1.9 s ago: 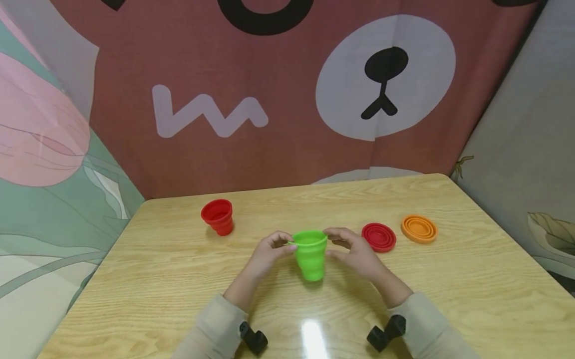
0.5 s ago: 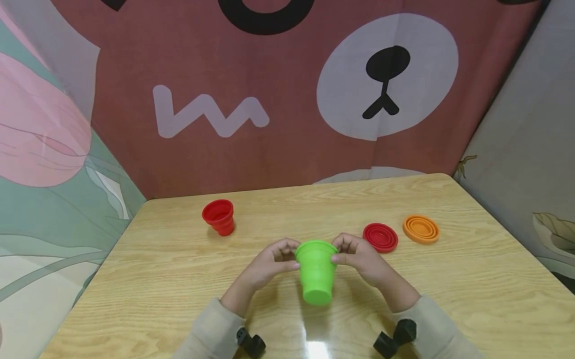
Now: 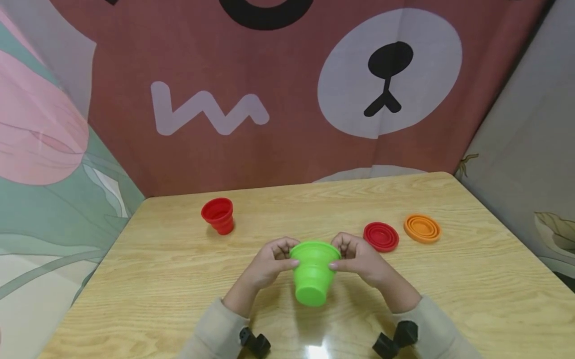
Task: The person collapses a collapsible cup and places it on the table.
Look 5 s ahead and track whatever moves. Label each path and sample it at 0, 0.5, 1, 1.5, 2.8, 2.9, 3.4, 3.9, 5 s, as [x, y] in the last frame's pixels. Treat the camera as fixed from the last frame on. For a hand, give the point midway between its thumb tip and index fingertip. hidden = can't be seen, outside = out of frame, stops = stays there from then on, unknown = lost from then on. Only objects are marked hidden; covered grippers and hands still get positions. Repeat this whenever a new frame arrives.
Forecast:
green collapsible cup: [314, 272] [315, 279] [312, 265] [310, 258] [310, 257] [311, 257] [311, 273] [304, 257] [307, 258]
left hand: [304, 258] [303, 263] [301, 261] [301, 251] [298, 252] [299, 253] [304, 253] [294, 238] [295, 245]
right hand: [334, 262] [336, 268] [328, 258] [328, 256] [327, 253] [325, 252] [319, 257] [321, 260] [324, 259]

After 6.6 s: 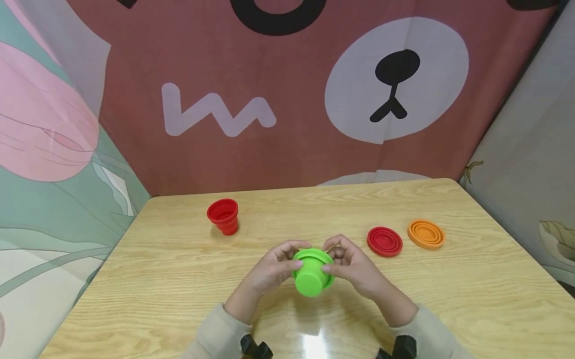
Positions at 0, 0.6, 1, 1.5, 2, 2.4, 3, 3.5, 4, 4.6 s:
green collapsible cup: [313, 272] [315, 277] [317, 268] [313, 262] [309, 259] [310, 259] [310, 268] [311, 258] stops
left hand: [309, 256] [314, 264] [315, 259] [309, 252] [303, 248] [303, 250] [300, 254] [298, 246] [297, 247] [298, 251]

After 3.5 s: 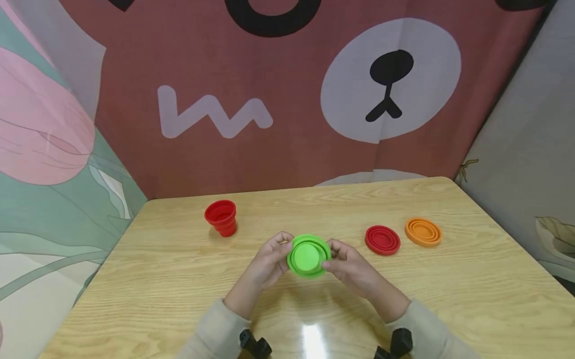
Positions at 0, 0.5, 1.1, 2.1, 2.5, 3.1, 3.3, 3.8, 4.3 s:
right hand: [322, 260] [321, 261] [322, 261] [325, 254] stops

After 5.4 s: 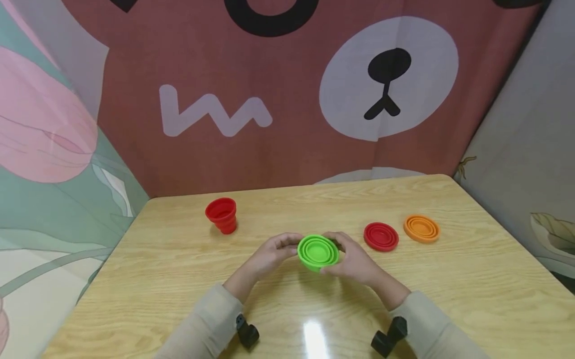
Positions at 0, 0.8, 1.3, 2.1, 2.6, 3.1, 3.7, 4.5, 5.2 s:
green collapsible cup: [318, 252] [325, 244] [329, 245] [330, 244] [326, 238] stops
red collapsible cup: [222, 215] [222, 215] [222, 215] [222, 215] [223, 215] [222, 214] [233, 223] [280, 244] [300, 260]
left hand: [305, 245] [275, 239] [249, 230] [218, 220] [216, 219] [219, 220] [225, 223] [266, 236] [287, 245]
right hand: [324, 252] [333, 246] [336, 243] [339, 245] [342, 246] [343, 239] [341, 235] [317, 239] [314, 246]

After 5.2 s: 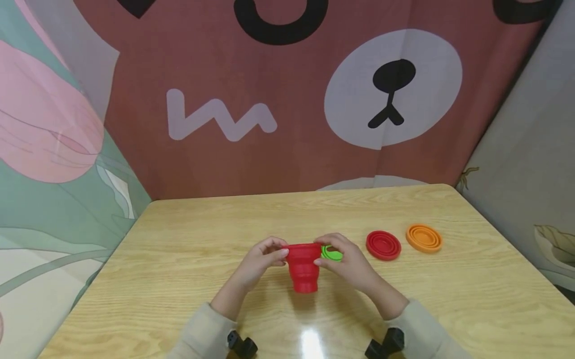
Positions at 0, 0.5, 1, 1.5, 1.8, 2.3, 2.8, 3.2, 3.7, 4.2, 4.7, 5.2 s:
red collapsible cup: [304, 266] [308, 273] [310, 276] [307, 280] [307, 284] [308, 280] [306, 270] [304, 265] [301, 263] [303, 262] stops
left hand: [290, 251] [298, 258] [301, 261] [302, 263] [301, 269] [300, 269] [297, 262] [297, 258] stops
right hand: [317, 252] [323, 261] [325, 264] [322, 264] [322, 270] [321, 268] [318, 259] [317, 255] stops

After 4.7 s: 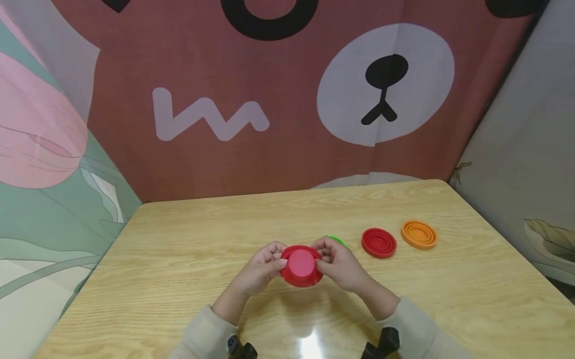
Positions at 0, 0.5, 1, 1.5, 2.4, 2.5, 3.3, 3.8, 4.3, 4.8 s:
red collapsible cup: [301, 265] [302, 264] [302, 262] [300, 261] [296, 255] [296, 258] [296, 253] stops
left hand: [292, 258] [292, 257] [291, 255] [289, 253] [282, 246] [281, 246] [281, 244] [285, 245] stops

